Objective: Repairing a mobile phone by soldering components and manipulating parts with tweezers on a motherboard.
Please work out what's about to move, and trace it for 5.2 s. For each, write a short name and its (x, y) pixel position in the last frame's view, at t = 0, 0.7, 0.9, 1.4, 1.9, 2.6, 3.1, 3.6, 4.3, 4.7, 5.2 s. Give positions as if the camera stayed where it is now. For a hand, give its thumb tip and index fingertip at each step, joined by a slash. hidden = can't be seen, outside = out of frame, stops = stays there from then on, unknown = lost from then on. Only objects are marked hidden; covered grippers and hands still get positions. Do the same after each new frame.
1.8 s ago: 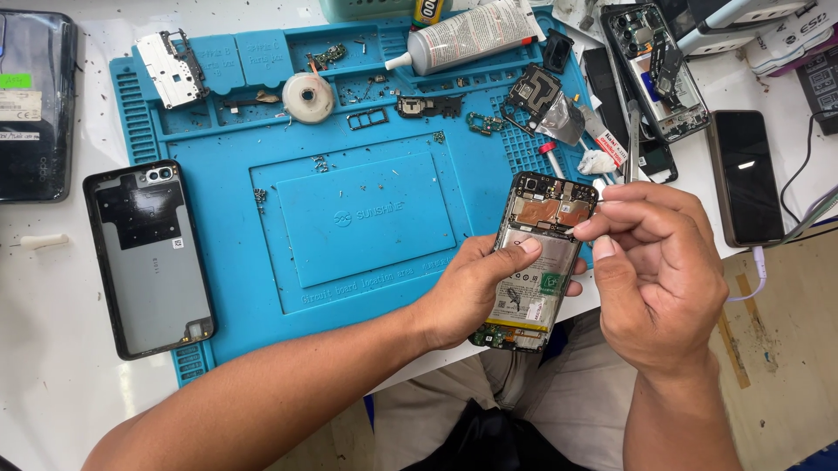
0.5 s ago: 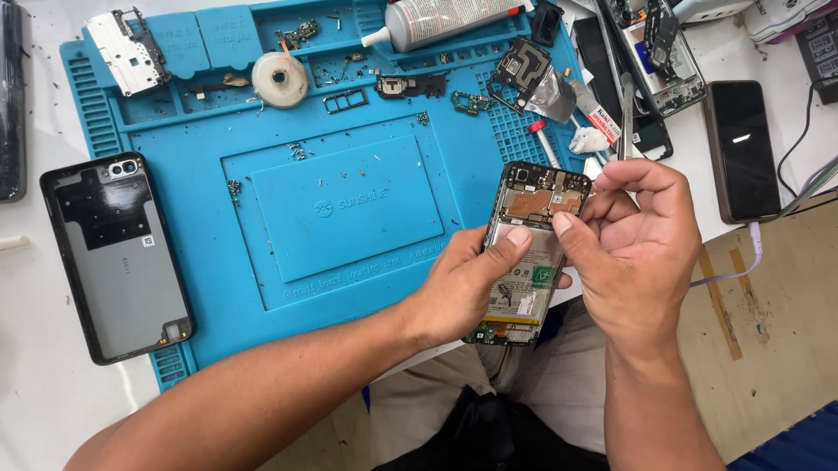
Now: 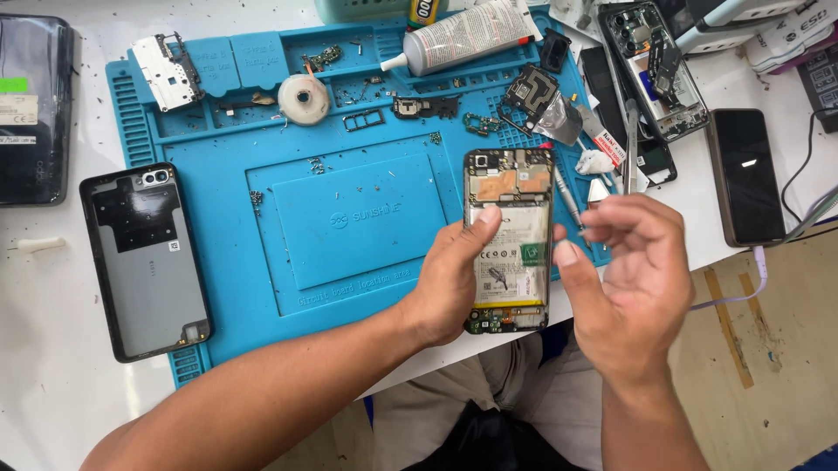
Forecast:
opened smartphone with exposed battery and circuit boards: (508, 241) (504, 234) (501, 234) (498, 235) (494, 232) stops
left hand: (495, 210)/(547, 219) (485, 194)/(539, 211) (482, 196)/(544, 213) (481, 200)/(534, 205) (477, 197)/(532, 201) (481, 198)/(540, 214) (478, 201)/(539, 211) (481, 197)/(538, 207) (482, 197)/(535, 211) (485, 197)/(545, 220) (483, 196)/(545, 218)
right hand: (568, 244)/(602, 218) (507, 299)/(512, 297) (509, 289)/(517, 294) (507, 293)/(522, 297) (506, 289)/(511, 287) (508, 282)/(509, 287) (507, 290)/(503, 281) (492, 294)/(505, 285) (501, 274)/(508, 273) (578, 307)/(567, 287) (558, 319)/(550, 297)

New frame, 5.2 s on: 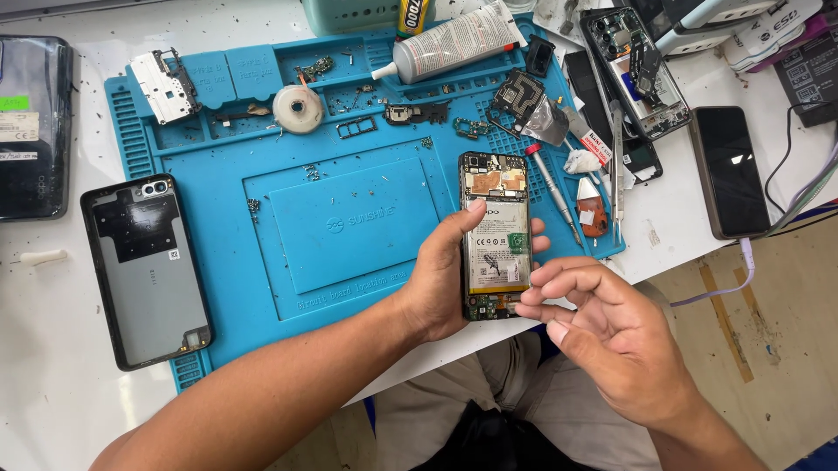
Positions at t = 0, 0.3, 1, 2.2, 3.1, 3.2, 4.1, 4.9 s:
right hand: (555, 322)/(546, 301) (507, 333)/(512, 306) (509, 310)/(514, 304) (572, 317)/(576, 289) (567, 315)/(570, 280) (565, 316)/(570, 282) (553, 340)/(561, 304) (553, 327)/(556, 296)

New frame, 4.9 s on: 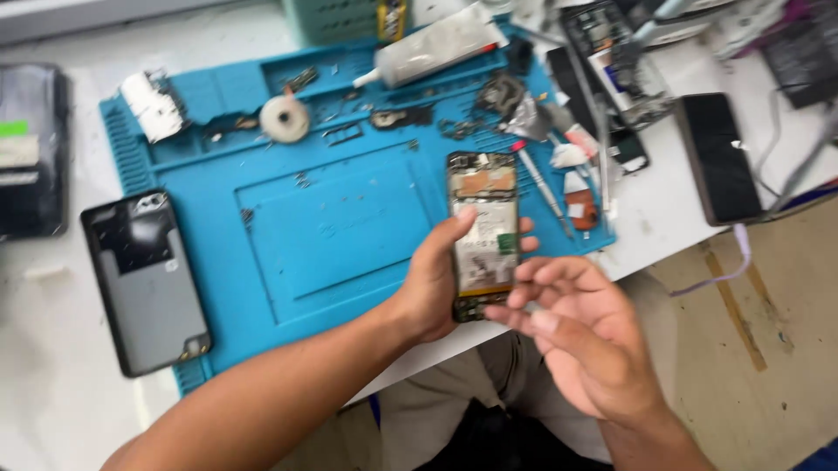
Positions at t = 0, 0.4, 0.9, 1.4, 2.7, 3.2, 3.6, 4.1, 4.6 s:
right hand: (540, 318)/(542, 287) (497, 310)/(513, 282) (492, 304)/(501, 276) (492, 288)/(497, 269) (558, 324)/(554, 296) (544, 327)/(537, 294) (546, 314)/(535, 281) stops

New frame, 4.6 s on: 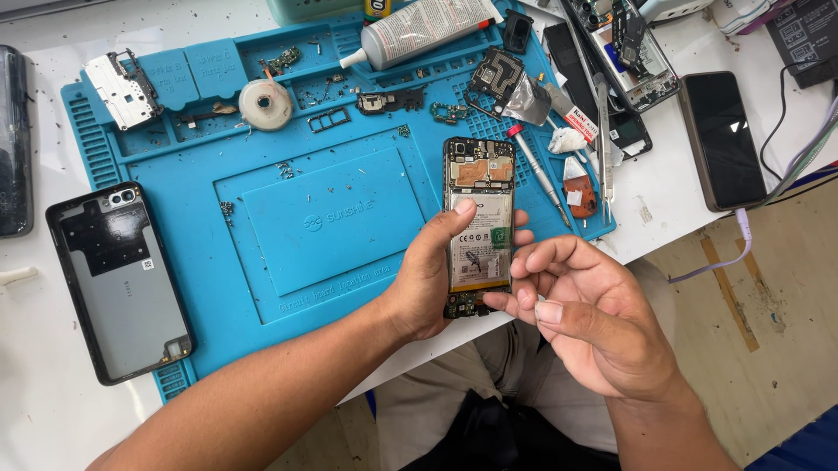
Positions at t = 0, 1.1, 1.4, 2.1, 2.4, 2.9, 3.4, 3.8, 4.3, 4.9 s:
silver metal scalpel: (604, 145) (604, 145) (602, 151) (612, 146) (606, 150) (611, 160) (602, 217) (595, 244) (593, 295) (595, 317)
left hand: (464, 204)/(520, 217) (463, 206)/(517, 211) (461, 205)/(516, 209) (458, 204)/(510, 203) (459, 204)/(512, 206) (461, 202)/(511, 204) (457, 199)/(518, 213) (457, 197)/(519, 213) (455, 197)/(527, 222) (460, 198)/(525, 225)
right hand: (544, 312)/(534, 275) (595, 255)/(595, 232) (598, 174)/(619, 167) (624, 173)/(619, 182) (620, 177)/(615, 175) (627, 163)/(610, 155) (650, 270)/(593, 237) (584, 279)/(574, 246) (529, 306)/(551, 294) (522, 314)/(536, 308)

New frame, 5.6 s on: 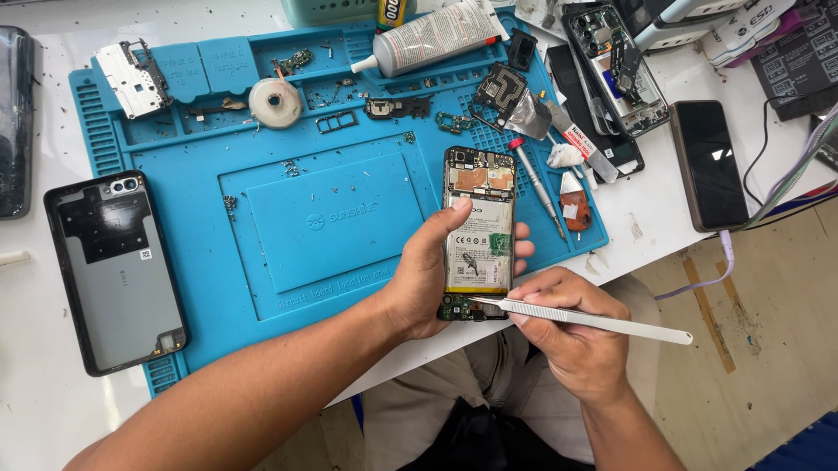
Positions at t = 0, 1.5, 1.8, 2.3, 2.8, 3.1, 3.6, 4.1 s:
silver metal scalpel: (585, 319) (580, 312) (580, 311) (587, 315) (576, 303) stops
left hand: (464, 200)/(517, 218) (473, 208)/(533, 227) stops

